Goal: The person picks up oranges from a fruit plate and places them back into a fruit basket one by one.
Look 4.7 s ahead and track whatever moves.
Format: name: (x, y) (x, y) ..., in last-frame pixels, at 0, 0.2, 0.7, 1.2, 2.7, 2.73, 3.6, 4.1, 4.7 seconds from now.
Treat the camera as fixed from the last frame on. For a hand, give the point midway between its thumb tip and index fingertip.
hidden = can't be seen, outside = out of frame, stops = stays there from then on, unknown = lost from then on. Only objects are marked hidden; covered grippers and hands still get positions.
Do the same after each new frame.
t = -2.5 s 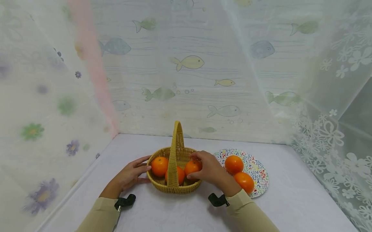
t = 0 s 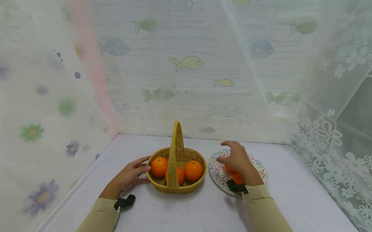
orange: (232, 166) (232, 166) (232, 166) (233, 165) (230, 159) (230, 159) (225, 151) (222, 151) (214, 154)
right hand: (217, 151) (219, 152) (223, 158) (225, 161) (224, 156) (224, 156) (221, 148) (218, 148) (209, 152)

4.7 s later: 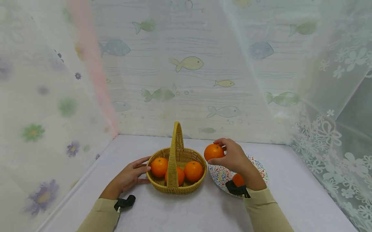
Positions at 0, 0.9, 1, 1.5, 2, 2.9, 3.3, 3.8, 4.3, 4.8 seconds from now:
orange: (194, 171) (194, 171) (194, 171) (190, 170) (181, 161) stops
orange: (214, 154) (206, 164) (206, 164) (203, 161) (195, 166) (193, 170) (193, 171) (192, 172) stops
right hand: (209, 153) (201, 163) (200, 164) (198, 161) (190, 167) (188, 171) (187, 171) (187, 172) (187, 172) (192, 169)

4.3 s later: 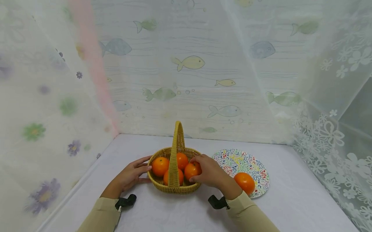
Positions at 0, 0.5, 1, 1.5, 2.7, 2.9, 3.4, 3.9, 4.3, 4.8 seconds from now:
orange: (244, 184) (244, 184) (244, 184) (244, 184) (244, 180) (243, 177) (236, 171) (226, 165) (217, 163) (212, 157)
right hand: (188, 172) (193, 169) (209, 172) (227, 179) (238, 180) (236, 178) (230, 170) (219, 165) (213, 162) (208, 157)

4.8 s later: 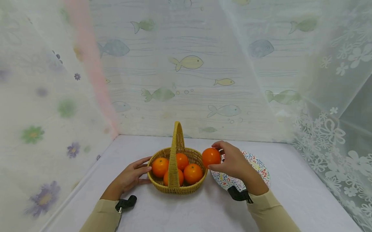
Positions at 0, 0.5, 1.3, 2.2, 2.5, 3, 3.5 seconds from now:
orange: (212, 158) (206, 156) (199, 155) stops
right hand: (208, 157) (204, 155) (199, 155) stops

